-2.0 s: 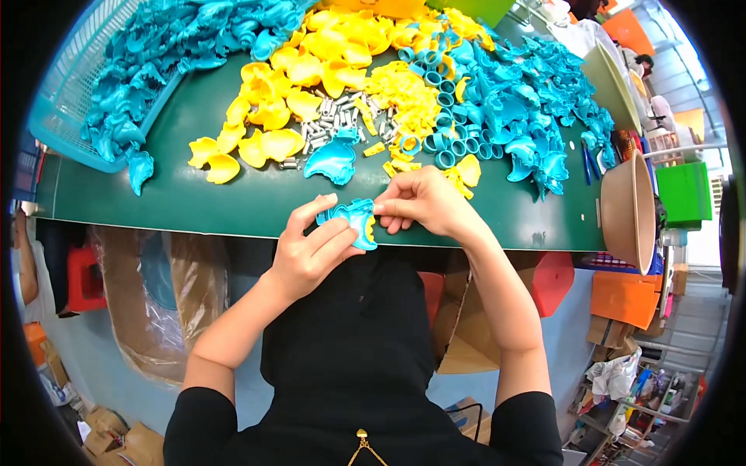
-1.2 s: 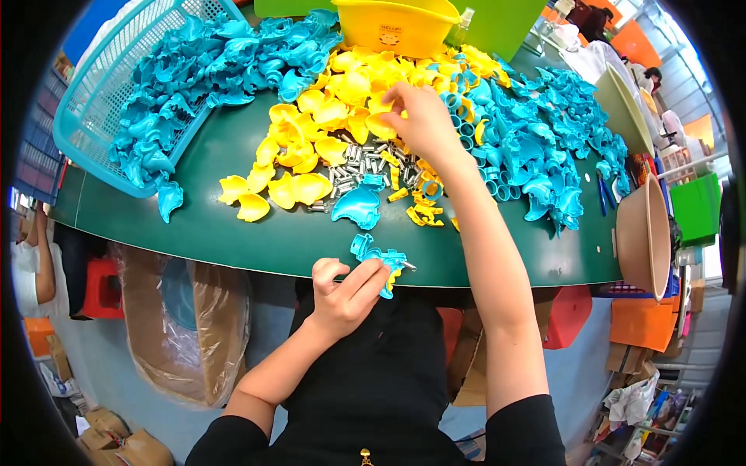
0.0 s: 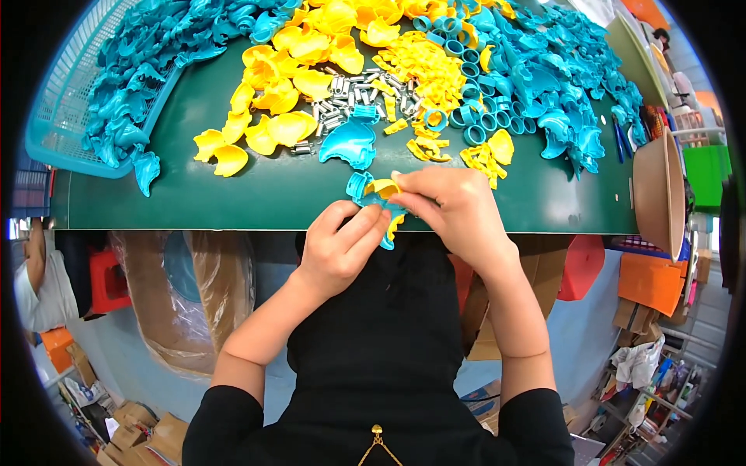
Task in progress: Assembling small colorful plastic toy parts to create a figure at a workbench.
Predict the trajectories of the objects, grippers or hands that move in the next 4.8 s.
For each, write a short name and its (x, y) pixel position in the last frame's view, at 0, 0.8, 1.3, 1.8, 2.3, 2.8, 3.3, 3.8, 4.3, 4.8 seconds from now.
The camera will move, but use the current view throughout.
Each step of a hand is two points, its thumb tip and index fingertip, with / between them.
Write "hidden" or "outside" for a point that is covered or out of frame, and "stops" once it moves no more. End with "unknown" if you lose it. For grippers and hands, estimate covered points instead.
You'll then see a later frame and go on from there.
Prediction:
teal toy body half with yellow spine: (375, 204) (427, 292) (438, 293) (454, 242) (451, 241) (448, 251) (444, 260) (431, 230) (429, 210) (430, 213)
small metal spring: hidden (438, 255) (418, 260) (433, 244) (444, 255) (443, 268) (445, 279) (425, 216) (459, 218) (399, 192)
yellow curved belly piece: (385, 188) (407, 271) (417, 298) (453, 267) (453, 272) (453, 284) (447, 294) (460, 235) (451, 224) (442, 214)
teal toy body half: hidden (551, 127) (550, 177) (513, 212) (474, 244) (473, 255) (466, 263) (446, 248) (433, 220) (444, 234)
left hand: (372, 233)/(383, 214) (397, 250)/(437, 258) (403, 285)/(449, 253) (451, 275)/(446, 198) (450, 279)/(455, 199) (447, 291)/(454, 206) (440, 283)/(444, 201) (422, 241)/(439, 193) (438, 228)/(434, 192) (403, 213)/(403, 192)
right hand: (399, 201)/(404, 183) (553, 158)/(550, 142) (545, 186)/(557, 151) (499, 227)/(518, 190) (461, 269)/(478, 224) (459, 281)/(479, 234) (451, 288)/(465, 238) (435, 268)/(466, 225) (436, 235)/(441, 200) (428, 263)/(458, 192)

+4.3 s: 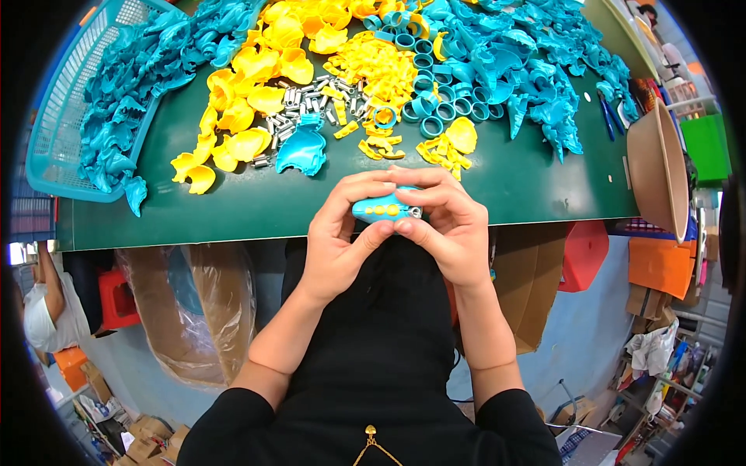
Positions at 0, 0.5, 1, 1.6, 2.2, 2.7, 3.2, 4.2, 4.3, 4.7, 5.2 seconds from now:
teal toy body half with yellow spine: (382, 206) (380, 210) (444, 206) (413, 207) (470, 203) (384, 203) hidden hidden hidden hidden hidden
small metal spring: (415, 212) (345, 192) (464, 212) (486, 202) (507, 192) (388, 192) hidden hidden hidden hidden hidden
yellow curved belly piece: (405, 220) (393, 209) (402, 200) (410, 191) (469, 188) (370, 189) hidden hidden hidden hidden hidden
teal toy body half: (387, 217) (397, 230) (450, 218) (421, 217) (476, 213) (390, 212) hidden hidden hidden hidden hidden
teal plastic ring: hidden hidden hidden (423, 111) (401, 195) hidden hidden hidden hidden hidden hidden
teal toy body half: (302, 149) (302, 149) (302, 149) (302, 149) (302, 149) (302, 149) (310, 157) (369, 201) (367, 200) (338, 199) (334, 204)
small yellow spine strip: hidden hidden hidden hidden hidden hidden hidden (386, 195) (383, 193) (358, 198) (358, 211)
small metal spring: hidden hidden hidden hidden hidden hidden hidden hidden hidden (337, 115) (369, 200)
left hand: (393, 225)/(386, 188) (348, 212)/(353, 190) (435, 196)/(434, 167) (417, 131)/(427, 123) (399, 211)/(406, 176) (354, 233)/(347, 190) (317, 181)/(313, 172) (368, 231)/(372, 206) (367, 229)/(369, 208) (336, 234)/(341, 214) (356, 239)/(343, 217)
right hand: (393, 232)/(393, 195) (383, 261)/(414, 185) (436, 233)/(460, 178) (403, 227)/(443, 181) (453, 229)/(474, 169) (392, 223)/(377, 167) (510, 230)/(519, 193) (396, 206)/(396, 199) (393, 209)/(393, 200) (350, 123)/(355, 113) (379, 201)/(375, 195)

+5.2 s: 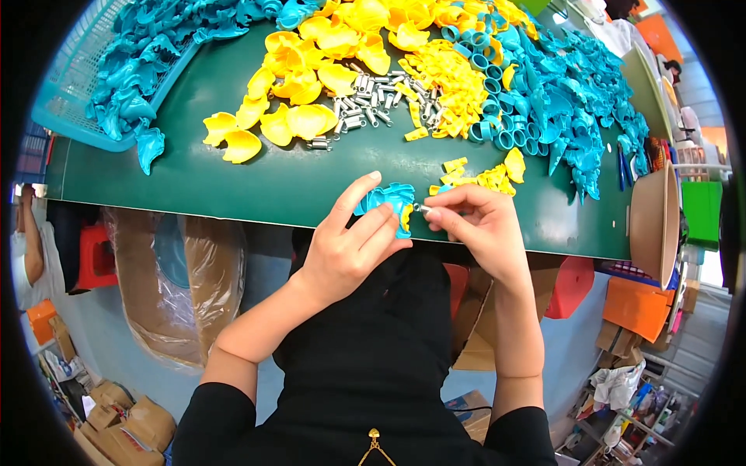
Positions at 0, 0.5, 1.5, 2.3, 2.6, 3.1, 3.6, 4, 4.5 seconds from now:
teal toy body half: (387, 206) (390, 205) (384, 198) (375, 197) (380, 193) (426, 287) (471, 268) (474, 254) (462, 265)
small yellow spine strip: (406, 217) (407, 216) (395, 220) (391, 224) (395, 218) (438, 279) (467, 241) (461, 238) (459, 253)
small metal spring: (422, 209) (415, 194) (416, 205) hidden hidden (435, 249) (445, 227) (444, 254) (451, 281)
yellow curved belly piece: hidden hidden (401, 174) (384, 181) (389, 181) (403, 261) (435, 263) (462, 279) (455, 292)
teal toy body half: hidden hidden hidden hidden hidden hidden (540, 218) (525, 211) (474, 267)
left hand: (396, 243)/(391, 220) (395, 243)/(392, 218) (384, 235)/(383, 212) (383, 235)/(381, 212) (385, 233)/(384, 210) (396, 242)/(431, 249) (428, 242)/(459, 226) (455, 290)/(460, 207) (450, 301)/(458, 218)
right hand: (432, 212)/(428, 205) (424, 199)/(428, 193) (414, 171)/(412, 153) (397, 188)/(397, 180) (409, 198)/(401, 172) (492, 222)/(498, 198) (553, 202)/(543, 182) (504, 223)/(535, 199) (451, 292)/(475, 243)

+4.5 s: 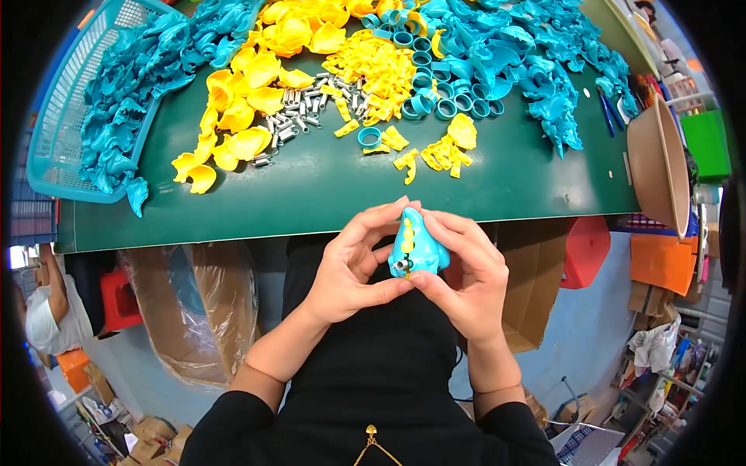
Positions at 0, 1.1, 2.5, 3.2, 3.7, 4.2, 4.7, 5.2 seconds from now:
teal toy body half: (401, 247) (400, 215) (486, 94) (536, 261) hidden hidden hidden hidden
small yellow spine strip: (407, 235) (397, 215) (493, 86) (543, 261) hidden hidden hidden hidden
small metal spring: (403, 266) (428, 215) hidden hidden hidden hidden hidden hidden
teal toy body half: (428, 248) (404, 222) (481, 101) (533, 264) hidden hidden hidden hidden
teal plastic ring: (369, 137) (369, 137) (369, 137) (357, 136) (428, 203) (459, 196) stops
teal plastic ring: hidden hidden hidden (499, 109) (502, 132) (464, 179) stops
teal plastic ring: hidden hidden hidden hidden (459, 104) (460, 103) (515, 151) (502, 153)
teal plastic ring: hidden hidden hidden hidden hidden hidden (416, 110) (408, 191)
left hand: (407, 287)/(400, 200) (397, 232)/(396, 197) (371, 193)/(371, 182) (369, 146)/(363, 112) (429, 213)/(428, 192) (415, 134)/(413, 124) (403, 125)/(402, 113) (404, 208)/(409, 179)
right hand: (409, 278)/(423, 222) (399, 233)/(402, 195) (480, 94)/(486, 78) (549, 186)/(554, 178) (494, 138)/(497, 125) (471, 120)/(480, 116) (509, 153)/(513, 141) (450, 132)/(454, 121)

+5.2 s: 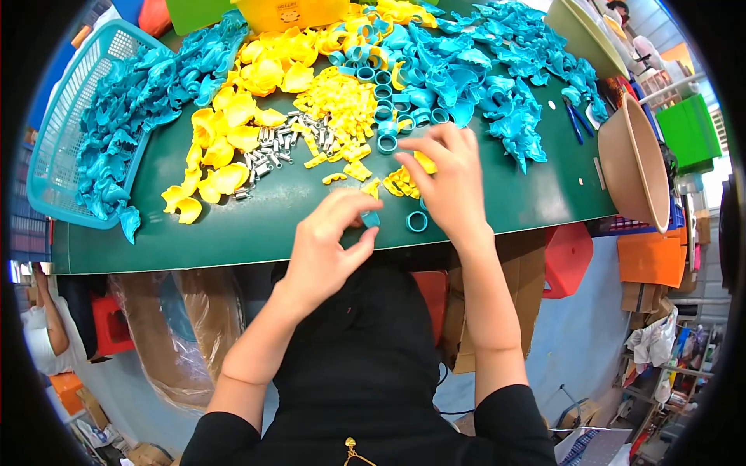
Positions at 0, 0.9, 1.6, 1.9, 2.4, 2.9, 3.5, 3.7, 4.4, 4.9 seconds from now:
teal plastic ring: (462, 176) (434, 184) (434, 184) (434, 184) (434, 184) hidden hidden hidden hidden hidden
teal plastic ring: (371, 218) (391, 177) stops
teal plastic ring: (387, 143) (489, 184) (445, 202) (445, 202) (445, 202) hidden hidden hidden hidden hidden
teal plastic ring: hidden (460, 132) (465, 144) (452, 181) (452, 181) hidden hidden hidden hidden hidden
teal toy body half: hidden hidden hidden hidden hidden hidden (154, 114) (151, 112) (285, 236) (272, 231)
yellow curved belly piece: hidden hidden hidden hidden hidden hidden hidden hidden (264, 146) (291, 210)
left hand: (371, 234)/(373, 207) (380, 135)/(379, 132) (408, 130)/(405, 123) (413, 120)/(406, 113) (414, 147)/(408, 139) (208, 187)/(212, 174) (166, 136)/(166, 125) (166, 123)/(162, 116) (302, 259)/(296, 248) (284, 258)/(283, 248)
right hand: (412, 160)/(415, 150) (482, 190)/(484, 164) (464, 154)/(469, 145) (454, 145)/(456, 133) (462, 171)/(461, 163) (393, 214)/(412, 154) (242, 174)/(242, 164) (240, 177)/(239, 165) (270, 136)/(271, 131) (302, 204)/(291, 193)

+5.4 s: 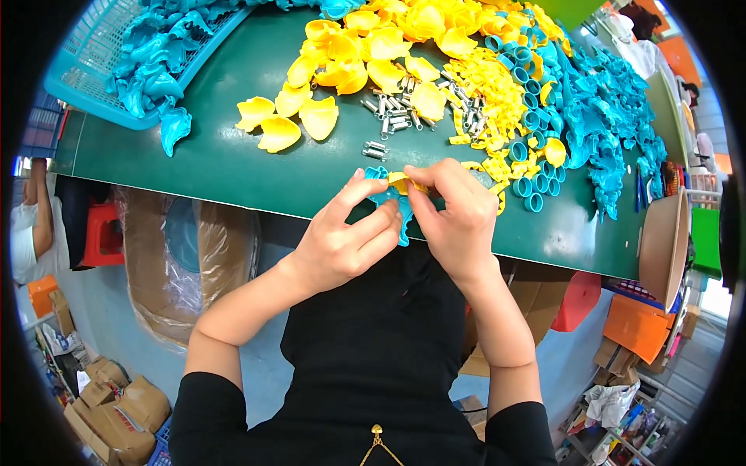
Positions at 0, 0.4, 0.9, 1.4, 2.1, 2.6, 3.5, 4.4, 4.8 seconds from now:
teal toy body half: (393, 204) (393, 203) (391, 211) (385, 226) (387, 230) (397, 219) (410, 217) (501, 285) (511, 263)
yellow curved belly piece: (402, 181) (395, 182) (392, 186) (383, 195) (387, 200) (380, 194) (395, 195) (466, 284) (481, 278)
small metal spring: (375, 146) (375, 146) (375, 146) (397, 140) (409, 210) (406, 189) (424, 181) (472, 250) (475, 249)
small yellow spine strip: hidden hidden hidden hidden (463, 141) (457, 140) (425, 200) (484, 256) (488, 238)
teal toy body half: hidden hidden hidden hidden hidden hidden hidden (575, 147) (561, 219)
left hand: (384, 226)/(390, 221) (381, 226)/(394, 218) (376, 229)/(384, 224) (377, 244)/(386, 214) (381, 240)/(386, 218) (386, 235)/(398, 231) (402, 226)/(417, 227) (467, 247)/(492, 241) (478, 268)/(490, 214)
right hand: (416, 185)/(415, 171) (413, 185)/(412, 174) (408, 183)/(400, 160) (408, 153)/(411, 138) (413, 210)/(416, 205) (456, 146)/(468, 139) (436, 223)/(432, 211) (577, 171)/(571, 153) (546, 223)/(584, 194)

